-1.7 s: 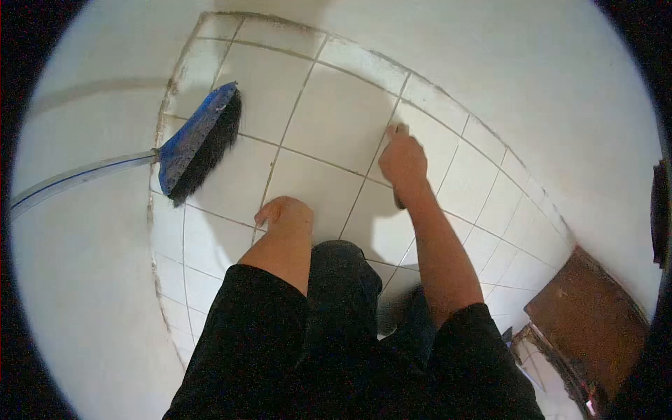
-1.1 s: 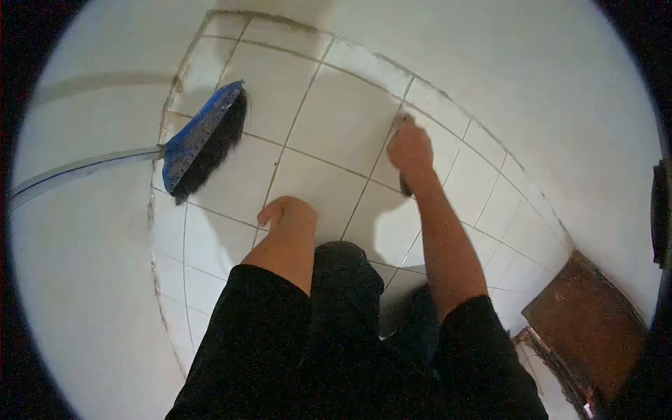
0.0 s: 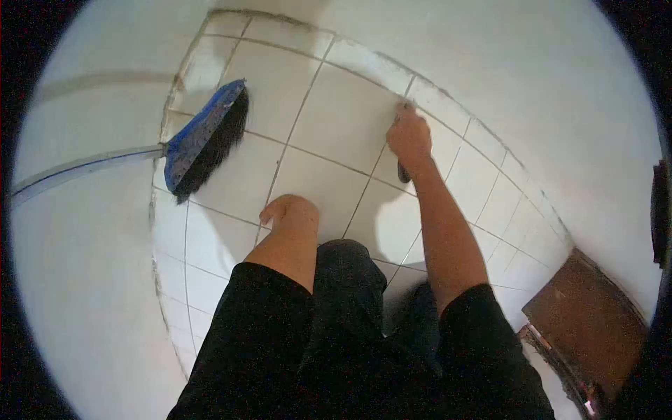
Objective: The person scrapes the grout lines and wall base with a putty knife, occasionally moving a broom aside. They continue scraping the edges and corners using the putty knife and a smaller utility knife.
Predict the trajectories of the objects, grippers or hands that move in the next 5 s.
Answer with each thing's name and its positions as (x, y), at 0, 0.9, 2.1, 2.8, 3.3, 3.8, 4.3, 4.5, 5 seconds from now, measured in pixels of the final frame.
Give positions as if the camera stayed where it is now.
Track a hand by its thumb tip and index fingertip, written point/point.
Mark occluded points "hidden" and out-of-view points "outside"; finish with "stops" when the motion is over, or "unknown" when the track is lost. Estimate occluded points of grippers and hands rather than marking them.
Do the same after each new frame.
putty knife with dark handle: (404, 140) (423, 113) (409, 100) (358, 78) (357, 76) (352, 74) (334, 67) (313, 58) (318, 57)
left hand: (289, 236)/(282, 234) (292, 232)/(284, 231) (296, 235)/(281, 253) (298, 234)/(287, 253) unknown
right hand: (396, 128)/(398, 110) (414, 111)/(414, 98) (399, 100)/(394, 88) (357, 81)/(352, 67) (353, 81)/(348, 68) (345, 78)/(343, 64) (327, 70)/(326, 59) (308, 62)/(305, 50) (311, 61)/(311, 50)

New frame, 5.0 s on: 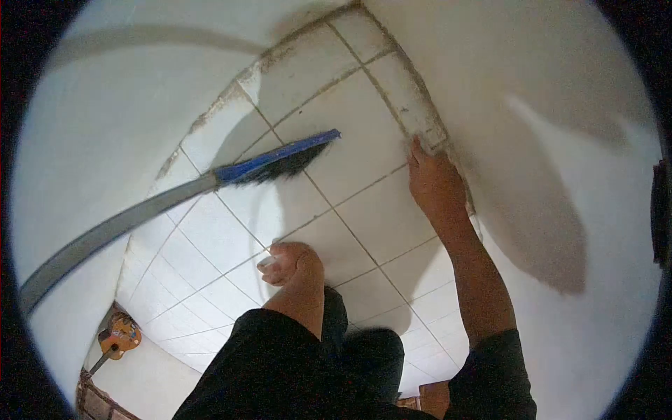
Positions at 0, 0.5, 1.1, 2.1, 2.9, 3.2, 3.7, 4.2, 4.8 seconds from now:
putty knife with dark handle: (420, 157) (417, 154) (388, 99) (382, 92) (397, 106) (397, 105) (396, 103) (386, 95) (380, 112)
right hand: (412, 159)/(419, 140) (407, 152)/(413, 133) (384, 108)/(391, 95) (375, 90)/(382, 79) (399, 113)/(404, 106) (397, 112)/(403, 105) (395, 106)/(402, 99) (387, 102)/(393, 94) (383, 124)/(384, 100)

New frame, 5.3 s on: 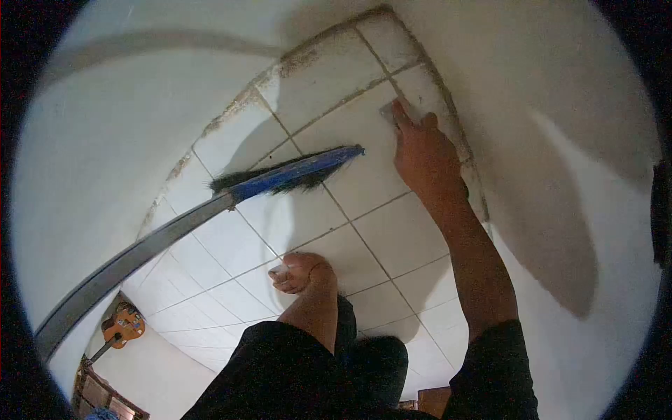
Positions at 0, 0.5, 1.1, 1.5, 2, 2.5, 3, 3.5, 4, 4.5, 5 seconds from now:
putty knife with dark handle: (401, 126) (403, 121) (401, 119) (401, 116) (427, 138) (412, 111) (426, 253) (443, 330) (448, 294) (460, 276) (462, 260)
right hand: (409, 140)/(404, 110) (408, 133)/(403, 108) (401, 126)/(397, 98) (392, 118)/(389, 91) (414, 134)/(421, 114) (404, 111)/(406, 95) (423, 257)/(442, 235) (442, 329)/(452, 321) (446, 297)/(458, 285) (457, 280)/(464, 265) (459, 267)/(466, 252)

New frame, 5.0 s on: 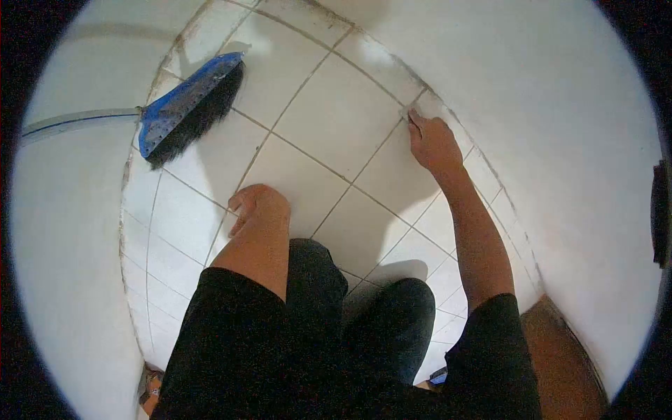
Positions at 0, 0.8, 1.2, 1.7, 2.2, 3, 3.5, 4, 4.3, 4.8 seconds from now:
putty knife with dark handle: (415, 124) (418, 133) (410, 124) (416, 106) (418, 107) (421, 105) (418, 150) (414, 141) stops
right hand: (416, 131)/(415, 116) (415, 133)/(418, 120) (409, 126)/(413, 116) (412, 116)/(416, 109) (410, 117)/(415, 115) (418, 111)/(421, 103) (417, 122)/(420, 112) (411, 113)/(413, 104) (409, 119)/(414, 109) (411, 118)/(416, 107)

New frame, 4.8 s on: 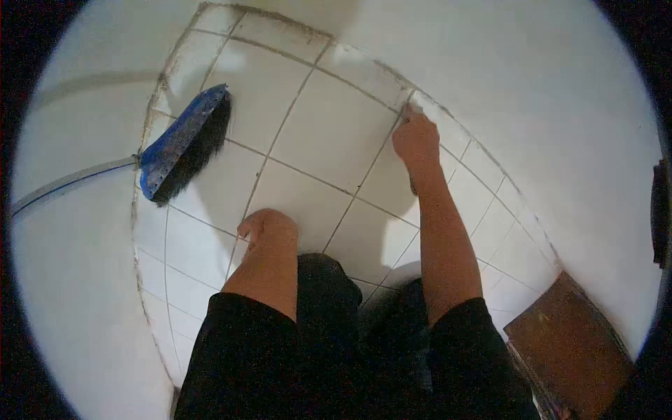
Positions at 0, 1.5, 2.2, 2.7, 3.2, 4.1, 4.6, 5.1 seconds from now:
putty knife with dark handle: (412, 142) (417, 153) (404, 120) (401, 112) (396, 122) (411, 123) (408, 119) (409, 113)
left hand: (281, 240)/(274, 237) (283, 240)/(273, 241) (285, 241)/(272, 242) (284, 246)/(274, 245) (274, 240)/(260, 241) (264, 229)/(251, 243) (257, 235)/(250, 254) (243, 243)/(226, 261)
right hand: (404, 122)/(407, 110) (410, 140)/(413, 119) (402, 130)/(397, 109) (396, 107)/(393, 93) (386, 106)/(382, 95) (403, 118)/(411, 109) (394, 115)/(422, 135) (399, 116)/(412, 123)

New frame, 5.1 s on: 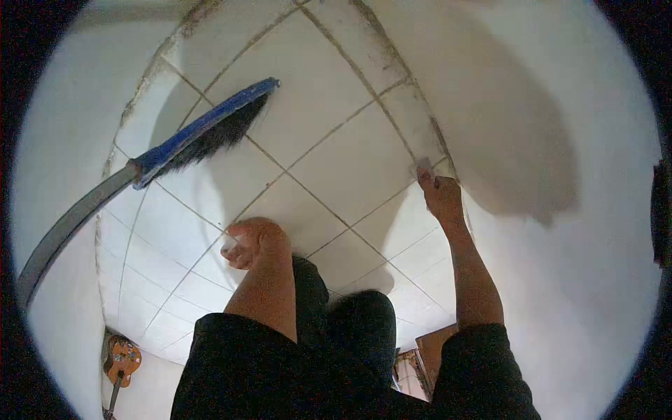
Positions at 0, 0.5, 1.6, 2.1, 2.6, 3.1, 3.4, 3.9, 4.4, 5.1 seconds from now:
putty knife with dark handle: (429, 174) (427, 163) (433, 320) (406, 373) (408, 383) (411, 398) outside (206, 410) (111, 316) (108, 284)
left hand: (226, 233)/(204, 247) (244, 228)/(234, 249) (244, 222)/(235, 250) (235, 234)/(229, 223) (161, 289)/(150, 288) (162, 304)/(146, 305) (160, 300)/(148, 303) (157, 300)/(147, 300) (150, 317)/(155, 326) (153, 313)/(157, 323)
right hand: (420, 174)/(426, 181) (414, 159)/(426, 178) (427, 318)/(430, 312) (397, 368)/(410, 355) (376, 409)/(381, 398) (402, 397)/(421, 388) outside (208, 404)/(166, 387) (111, 318)/(108, 312) (110, 287)/(107, 282)

